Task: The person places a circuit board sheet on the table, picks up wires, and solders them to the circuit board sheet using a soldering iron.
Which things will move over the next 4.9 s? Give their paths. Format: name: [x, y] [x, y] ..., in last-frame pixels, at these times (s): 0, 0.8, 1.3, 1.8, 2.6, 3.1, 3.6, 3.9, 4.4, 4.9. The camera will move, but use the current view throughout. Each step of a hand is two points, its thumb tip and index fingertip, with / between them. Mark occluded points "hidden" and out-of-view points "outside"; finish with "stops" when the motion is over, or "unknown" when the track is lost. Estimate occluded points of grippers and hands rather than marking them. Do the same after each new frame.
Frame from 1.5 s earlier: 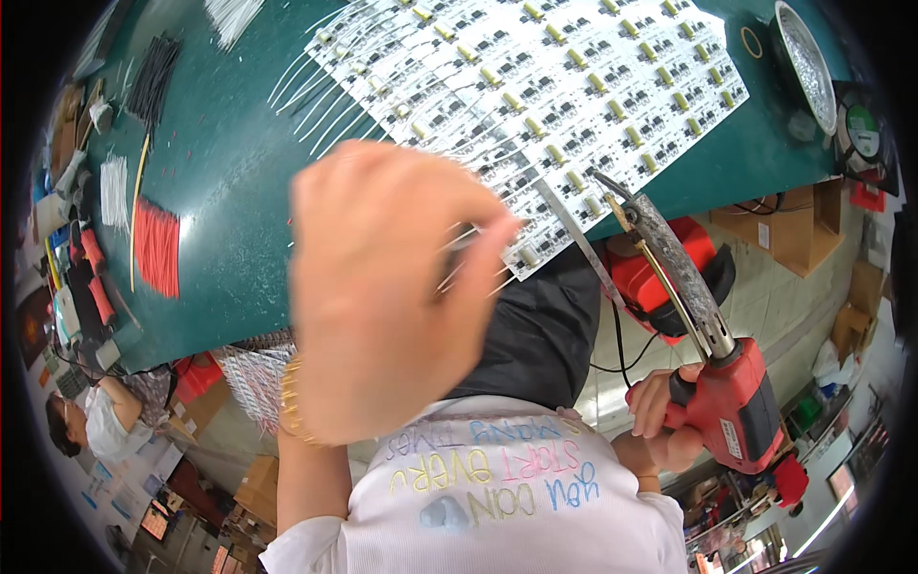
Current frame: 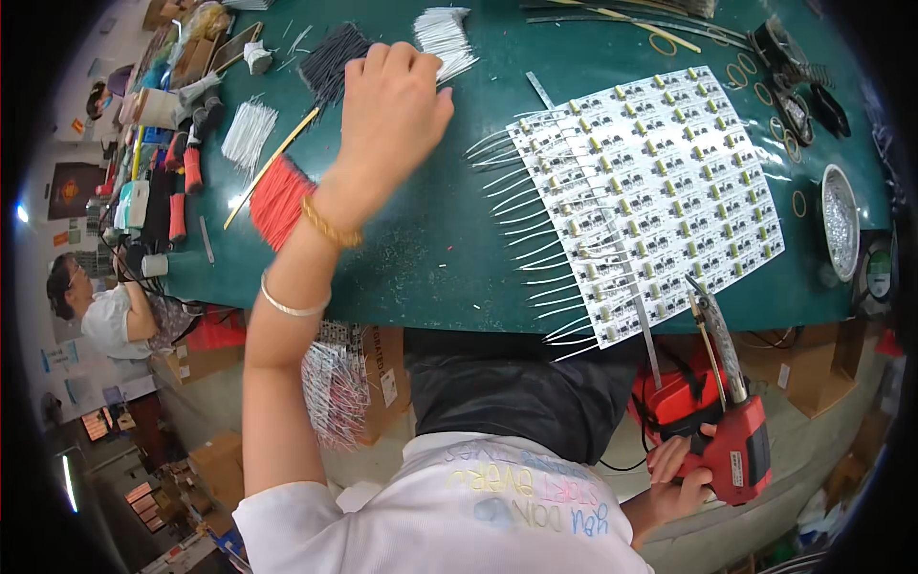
red soldering gun: [736, 412] [724, 416] [719, 450] [700, 449] [720, 455] [718, 464] [718, 463] [708, 459] [713, 460] [717, 463]
short white wires: hidden [504, 124] [640, 300] [635, 296] [617, 274] [643, 308] [642, 303] [641, 304] [642, 306] [646, 320]
left hand: [452, 97]/[445, 78] [488, 144]/[482, 145] [616, 303]/[609, 308] [613, 302]/[609, 313] [583, 282]/[595, 276] [622, 312]/[620, 316] [620, 310]/[620, 312] [624, 311]/[619, 317] [626, 310]/[621, 317] [621, 322]/[621, 330]
right hand: [707, 483]/[709, 423] [694, 488]/[696, 424] [680, 518]/[692, 440] [659, 530]/[670, 459] [672, 531]/[689, 446] [678, 537]/[694, 453] [683, 532]/[691, 450] [674, 537]/[684, 460] [660, 529]/[675, 457] [677, 530]/[686, 456]

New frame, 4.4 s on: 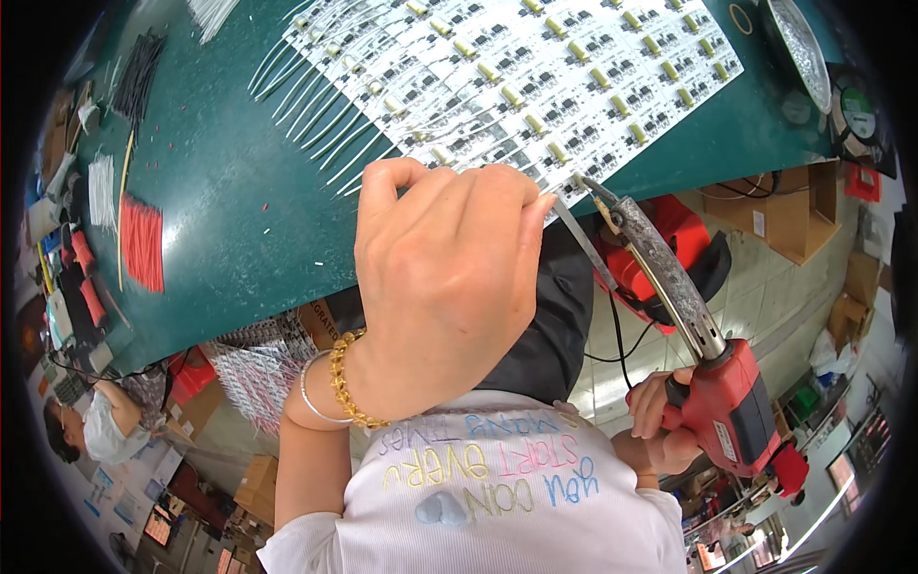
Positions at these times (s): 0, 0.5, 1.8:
red soldering gun: [716, 364] [722, 367] [736, 329]
short white wires: [552, 188] [563, 206] hidden
left hand: [530, 200]/[524, 212] [525, 219]/[526, 232] [394, 91]/[383, 91]
right hand: [668, 465]/[665, 365] [690, 462]/[680, 362] [699, 424]/[701, 327]

